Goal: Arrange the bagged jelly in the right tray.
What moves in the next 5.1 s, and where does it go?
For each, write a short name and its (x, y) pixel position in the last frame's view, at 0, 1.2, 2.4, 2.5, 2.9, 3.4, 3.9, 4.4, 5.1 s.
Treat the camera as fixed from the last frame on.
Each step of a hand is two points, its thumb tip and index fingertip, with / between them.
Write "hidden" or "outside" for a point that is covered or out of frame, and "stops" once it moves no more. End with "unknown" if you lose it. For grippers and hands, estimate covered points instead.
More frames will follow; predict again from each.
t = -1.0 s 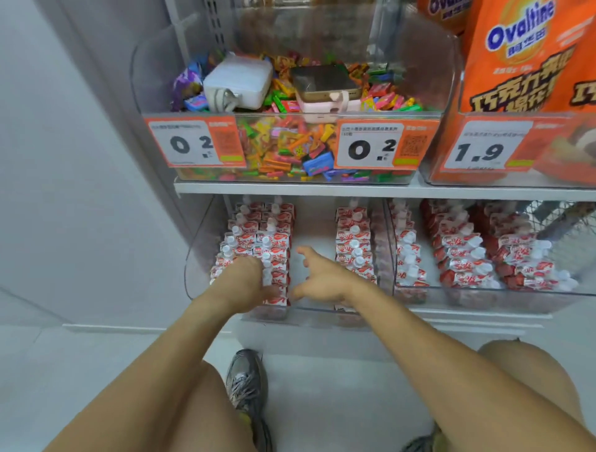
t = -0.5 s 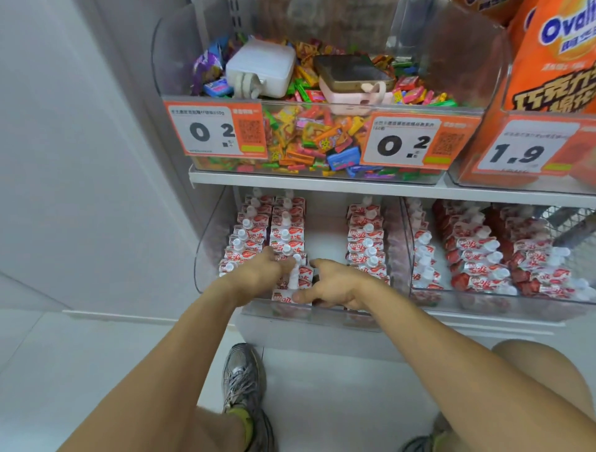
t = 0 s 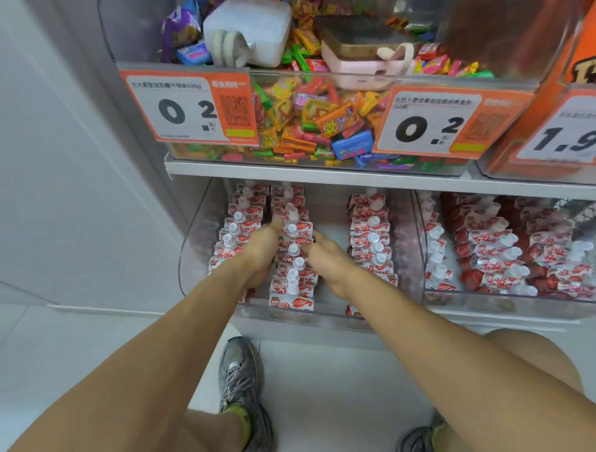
row of red-and-white jelly pouches: (292, 250) (303, 255) (304, 248) (304, 248) (303, 248) (305, 251) (309, 257) (307, 257) (306, 248)
left hand: (283, 212)/(296, 228) (300, 199)/(306, 202) (306, 257)/(314, 265) (304, 253)/(306, 269) (300, 249)/(295, 271) (298, 209)/(296, 234) (298, 193)/(307, 200) (301, 193)/(312, 207) (309, 245)/(304, 261)
right hand: (300, 246)/(295, 230) (311, 198)/(305, 205) (304, 243)/(289, 258) (305, 245)/(289, 260) (303, 248)/(286, 265) (310, 214)/(323, 221) (315, 199)/(319, 198) (311, 197)/(314, 198) (307, 234)/(314, 240)

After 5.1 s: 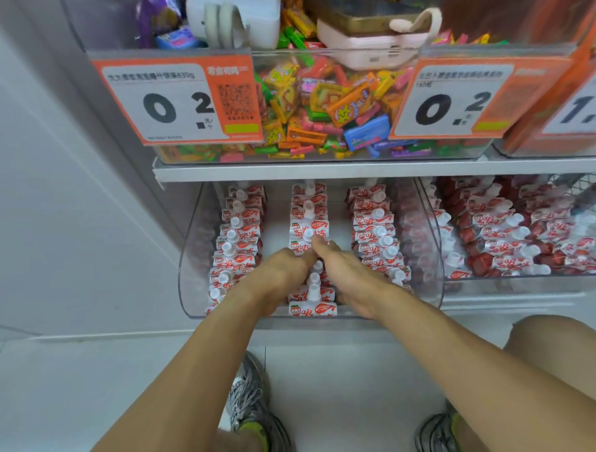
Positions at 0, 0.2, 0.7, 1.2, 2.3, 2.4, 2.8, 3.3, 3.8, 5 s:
row of red-and-white jelly pouches: (310, 248) (312, 248) (310, 249) (309, 247) (309, 234) stops
clear plastic tray: (311, 258) (311, 258) (311, 258) (311, 258) (310, 253) (308, 253) (304, 257) (305, 256) (304, 266) (318, 246)
left hand: (316, 244)/(311, 262) (316, 244)/(313, 261) (316, 244)/(305, 247) (317, 258)/(312, 286) (183, 291)/(193, 287) (186, 290)/(199, 287) (191, 291)/(202, 291) (191, 294)/(202, 300) (178, 299)/(159, 273) (292, 296)/(297, 294)
right hand: (312, 233)/(317, 239) (312, 235)/(317, 242) (313, 236)/(298, 253) (310, 241)/(309, 264) (235, 195)/(241, 207) (234, 190)/(231, 203) (232, 229)/(247, 238) (225, 241)/(218, 265) (267, 324)/(268, 282) (338, 292)/(339, 288)

